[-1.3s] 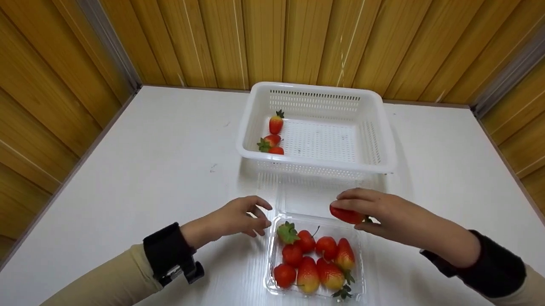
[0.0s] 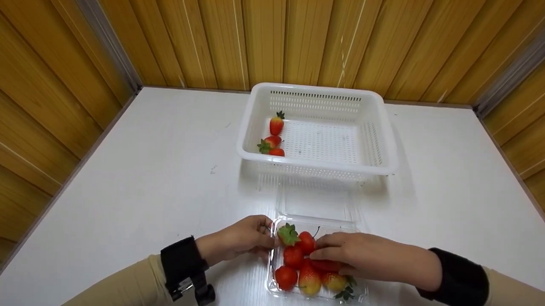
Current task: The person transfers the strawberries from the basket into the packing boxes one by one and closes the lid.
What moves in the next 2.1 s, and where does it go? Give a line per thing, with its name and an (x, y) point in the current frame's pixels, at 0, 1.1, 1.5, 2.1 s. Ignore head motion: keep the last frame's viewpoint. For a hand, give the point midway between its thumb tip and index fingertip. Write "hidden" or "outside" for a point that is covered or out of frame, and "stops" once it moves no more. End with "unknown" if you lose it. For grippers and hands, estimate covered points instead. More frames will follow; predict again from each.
left hand: (282, 243) (277, 240) (265, 234) (257, 194)
right hand: (327, 271) (324, 272) (324, 275) (330, 240)

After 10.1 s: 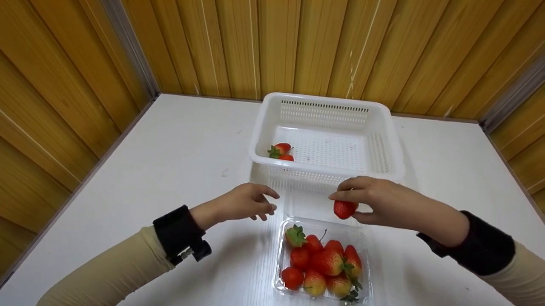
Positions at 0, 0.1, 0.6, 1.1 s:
red and yellow strawberry: (345, 207) (347, 213) (341, 244) (335, 245)
left hand: (282, 208) (283, 215) (288, 243) (286, 245)
right hand: (347, 212) (348, 218) (341, 251) (336, 252)

